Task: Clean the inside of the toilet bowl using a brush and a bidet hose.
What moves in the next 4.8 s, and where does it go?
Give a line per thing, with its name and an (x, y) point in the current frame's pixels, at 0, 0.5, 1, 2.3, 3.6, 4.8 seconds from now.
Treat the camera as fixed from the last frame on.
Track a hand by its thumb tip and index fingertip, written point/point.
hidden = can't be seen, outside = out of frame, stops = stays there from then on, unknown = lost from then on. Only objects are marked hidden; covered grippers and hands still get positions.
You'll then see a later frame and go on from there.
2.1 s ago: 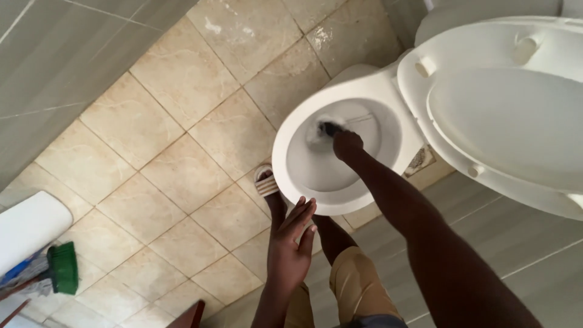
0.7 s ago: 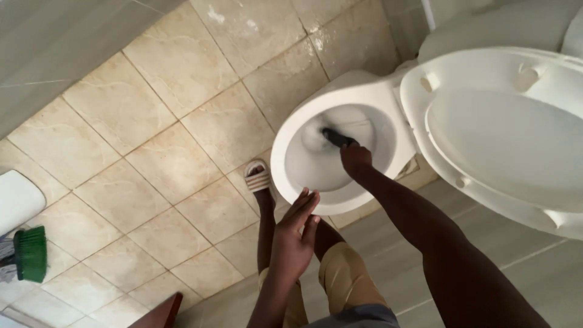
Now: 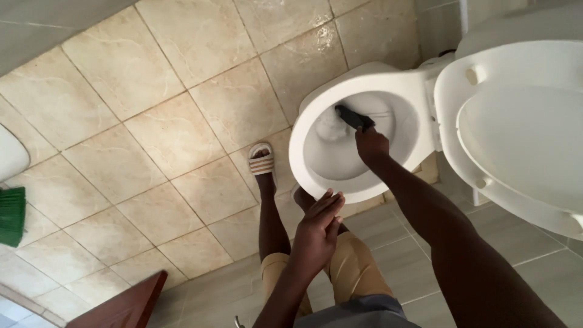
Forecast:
black toilet brush: (358, 122) (360, 121) (360, 132) (350, 125) (341, 121) (339, 134)
left hand: (340, 219)/(343, 198) (340, 222)/(344, 201) (341, 222)/(346, 199) (344, 222)/(350, 202) (349, 220)/(357, 199) (353, 227)/(360, 206)
right hand: (358, 133)/(363, 133) (361, 131)/(370, 131) (359, 145)/(364, 147) (354, 133)/(355, 136) (348, 137)/(341, 140) (342, 146)/(343, 149)

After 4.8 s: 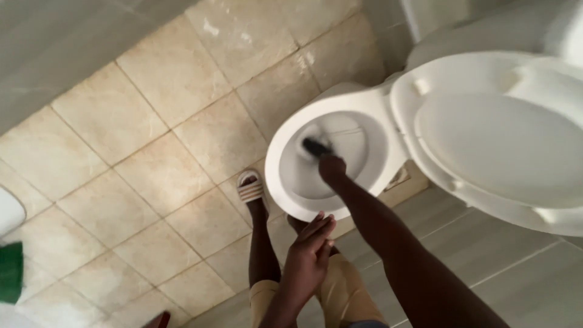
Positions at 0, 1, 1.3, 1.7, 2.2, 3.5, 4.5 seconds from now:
black toilet brush: (320, 151) (337, 144) (336, 140) (333, 137) (333, 151) (328, 143) (340, 137)
left hand: (330, 243)/(334, 220) (327, 236)/(328, 213) (327, 235)/(328, 213) (323, 238)/(325, 217) (330, 238)/(335, 215) (561, 124)/(557, 111) (268, 217)/(263, 211)
right hand: (324, 162)/(326, 165) (344, 149)/(348, 151) (336, 147)/(344, 151) (337, 144)/(343, 148) (341, 166)/(344, 167) (322, 186)/(321, 177) (350, 149)/(349, 149)

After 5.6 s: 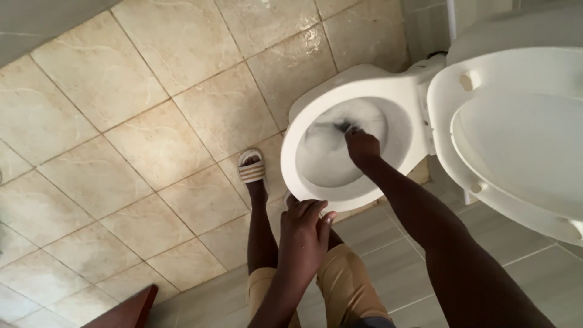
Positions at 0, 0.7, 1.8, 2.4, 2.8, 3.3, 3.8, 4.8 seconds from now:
black toilet brush: (348, 129) (358, 141) (349, 135) (346, 137) (348, 131) (349, 143) (345, 124) (331, 133)
right hand: (352, 143)/(352, 139) (356, 145)/(355, 134) (352, 142)/(354, 139) (350, 146)/(351, 136) (354, 148)/(354, 137) (354, 150)/(354, 144) (359, 140)/(352, 127) (331, 131)/(327, 133)

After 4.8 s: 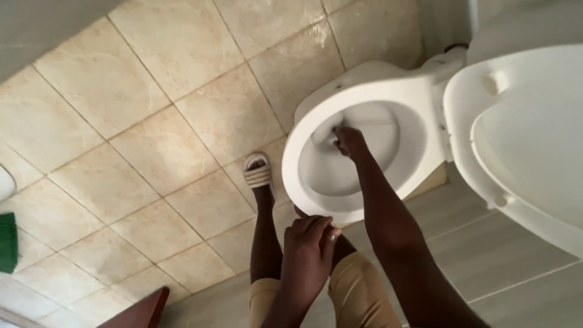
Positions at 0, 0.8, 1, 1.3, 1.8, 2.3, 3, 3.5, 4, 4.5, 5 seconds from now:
black toilet brush: (336, 133) (336, 141) (327, 139) (331, 142) (323, 143) (327, 135) (342, 147) (338, 134) (344, 119) (360, 134) (311, 168)
left hand: (339, 232)/(331, 219) (331, 230)/(325, 217) (333, 227)/(326, 213) (336, 229)/(329, 217) (341, 236)/(335, 223) (344, 237)/(338, 225) (343, 237)/(335, 224) (342, 239)/(334, 226) (339, 241)/(332, 228) (338, 248)/(332, 235) (326, 242)/(322, 231)
right hand: (336, 131)/(331, 132) (329, 137)/(341, 141) (332, 146)/(333, 142) (331, 142)/(334, 147) (327, 145)/(329, 146) (332, 141)/(329, 143) (347, 160)/(347, 147) (350, 156)/(350, 155) (353, 144)/(351, 134) (359, 150)/(358, 142) (319, 189)/(317, 177)

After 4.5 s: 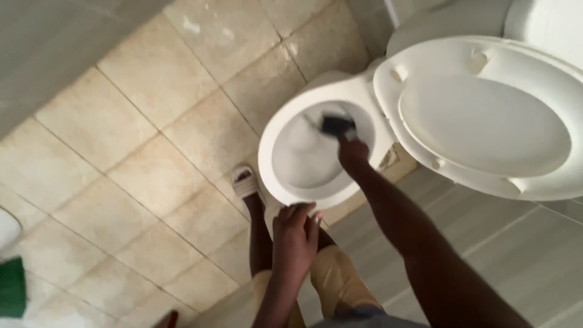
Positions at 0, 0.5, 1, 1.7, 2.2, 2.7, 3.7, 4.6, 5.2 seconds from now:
black toilet brush: (341, 128) (304, 168) (323, 169) (310, 184) (304, 152) (310, 148) (312, 139) (309, 133) (313, 142)
left hand: (322, 217)/(316, 208) (312, 214)/(308, 207) (315, 219)/(311, 210) (316, 194)/(316, 186) (315, 191)/(314, 185) (320, 197)/(319, 190) (324, 201)/(321, 194) (325, 204)/(323, 198) (327, 205)/(324, 199)
right hand: (343, 142)/(341, 135) (316, 187)/(311, 176) (333, 179)/(334, 181) (291, 189)/(291, 188) (303, 159)/(301, 158) (304, 146)/(303, 152) (308, 129)/(305, 139) (300, 131)/(301, 140) (303, 134)/(304, 143)

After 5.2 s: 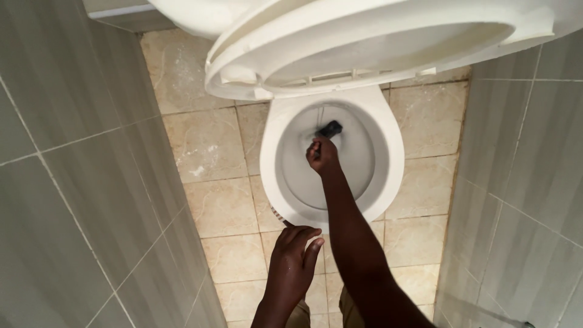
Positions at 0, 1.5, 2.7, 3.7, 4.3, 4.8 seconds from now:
black toilet brush: (326, 134) (316, 127) (319, 119) (320, 122) (332, 131) (321, 134)
right hand: (312, 139)/(320, 144) (308, 139)/(315, 143) (307, 131)/(312, 135) (307, 134)/(314, 138) (315, 140)/(321, 144) (314, 146)/(321, 150)

